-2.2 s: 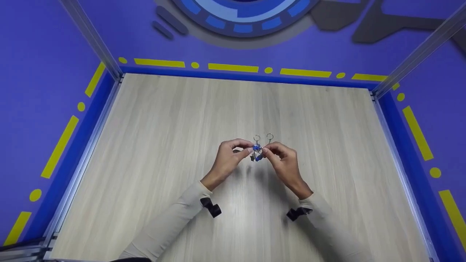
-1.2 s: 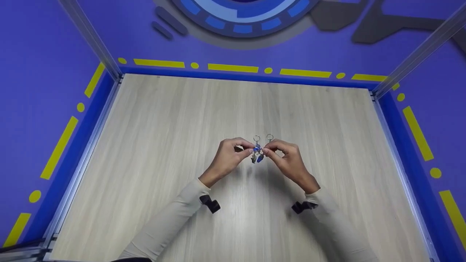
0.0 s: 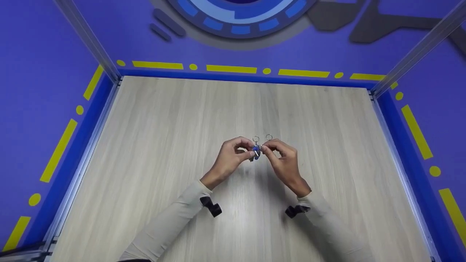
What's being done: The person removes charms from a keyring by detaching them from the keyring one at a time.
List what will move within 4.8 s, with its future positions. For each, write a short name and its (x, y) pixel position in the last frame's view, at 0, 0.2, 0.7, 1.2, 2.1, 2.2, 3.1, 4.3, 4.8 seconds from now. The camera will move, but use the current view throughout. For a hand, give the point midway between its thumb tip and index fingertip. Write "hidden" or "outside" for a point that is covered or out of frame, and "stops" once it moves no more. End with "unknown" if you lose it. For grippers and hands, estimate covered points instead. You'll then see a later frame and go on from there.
blue charm with ring: (257, 155) (258, 155) (259, 156) (259, 158) (260, 159) (261, 159) (266, 158) (266, 159) (265, 154)
left hand: (257, 153) (257, 153) (255, 150) (256, 150) (259, 151) (259, 150) (263, 150) (265, 153) (267, 153)

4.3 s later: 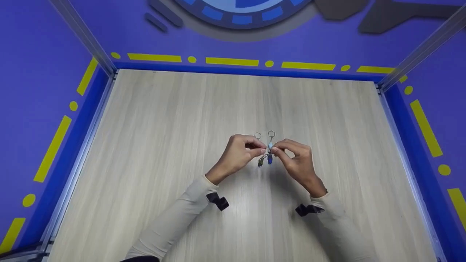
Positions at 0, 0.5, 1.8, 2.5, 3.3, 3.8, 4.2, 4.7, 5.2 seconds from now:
keyring with metal charms: (264, 156) (265, 155) (264, 156) (265, 156) (258, 156) (257, 156) (248, 155) (239, 156) (240, 156)
blue charm with ring: (269, 159) (269, 154) (269, 156) (269, 154) (265, 158) (263, 157) (257, 155) (244, 153) (243, 150)
left hand: (268, 152) (270, 152) (267, 153) (267, 154) (262, 150) (260, 151) (252, 151) (241, 151) (243, 151)
right hand: (274, 152) (275, 148) (274, 151) (274, 151) (272, 152) (268, 152) (261, 151) (245, 147) (246, 138)

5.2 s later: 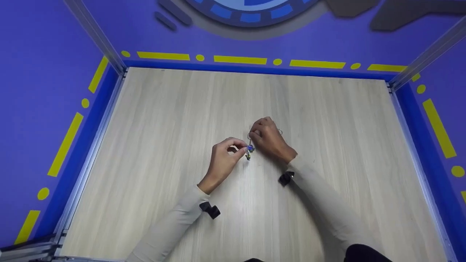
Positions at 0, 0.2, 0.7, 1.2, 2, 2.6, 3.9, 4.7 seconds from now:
keyring with metal charms: (248, 154) (246, 155) (249, 155) (255, 155) (264, 156) (266, 154) stops
left hand: (250, 149) (251, 150) (254, 150) (260, 151) (264, 151) stops
right hand: (254, 137) (255, 135) (262, 143) (266, 153) (268, 157) (273, 154) stops

